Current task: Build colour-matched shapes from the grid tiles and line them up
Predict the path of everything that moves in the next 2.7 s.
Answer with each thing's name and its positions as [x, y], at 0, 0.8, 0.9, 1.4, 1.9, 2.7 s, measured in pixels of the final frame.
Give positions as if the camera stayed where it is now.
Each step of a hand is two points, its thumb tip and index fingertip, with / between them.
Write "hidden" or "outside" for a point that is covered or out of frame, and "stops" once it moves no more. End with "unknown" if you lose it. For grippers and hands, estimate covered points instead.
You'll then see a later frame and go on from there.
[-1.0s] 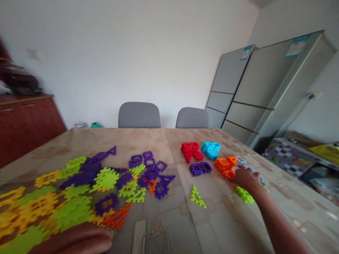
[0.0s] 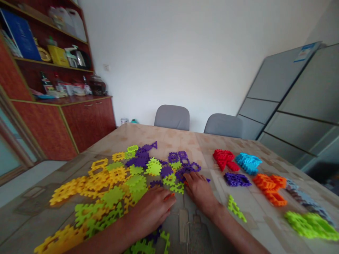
orange triangle tile: [172, 208] [176, 227] [178, 228] [181, 232] [180, 240] [179, 237]
orange triangle tile: [192, 194] [200, 218] [199, 215] [196, 216] [180, 230] [180, 228]
left hand: [167, 208]/[175, 204] [166, 227]/[186, 216] [166, 233]/[187, 220] [172, 224]/[185, 211] [169, 191]/[175, 190] [145, 157]/[148, 156]
right hand: [188, 183]/[184, 179] [210, 226]/[194, 209] [207, 224]/[192, 209] [198, 223]/[197, 223] [190, 240]/[178, 231] [182, 235]/[180, 230]

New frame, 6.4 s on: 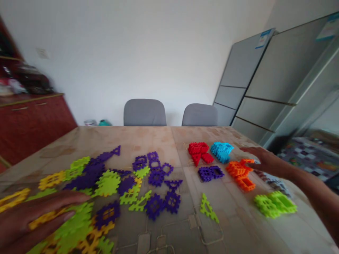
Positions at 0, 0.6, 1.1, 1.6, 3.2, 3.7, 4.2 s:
lime green triangle tile: [208, 208] [208, 208] [208, 208] [208, 208] [204, 206] [203, 208] [181, 234]
purple square frame tile: hidden outside outside [144, 244] [149, 244] stops
lime green square window tile: hidden hidden outside [155, 241] stops
right hand: [245, 162]/[238, 151] outside outside outside/[131, 229] [204, 211]/[196, 195] [204, 218]/[196, 199] [183, 249]/[174, 229]

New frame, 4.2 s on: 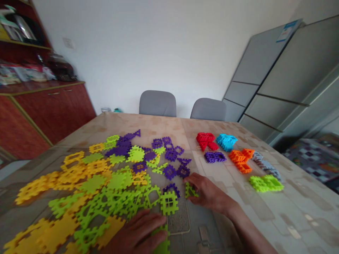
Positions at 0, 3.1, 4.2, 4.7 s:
lime green triangle tile: [190, 190] [181, 184] stops
purple square window tile: [169, 172] [169, 172] [189, 196] [188, 214]
right hand: [192, 199]/[185, 187] [180, 176]/[175, 173] [191, 190]/[187, 187] [195, 222]/[186, 206]

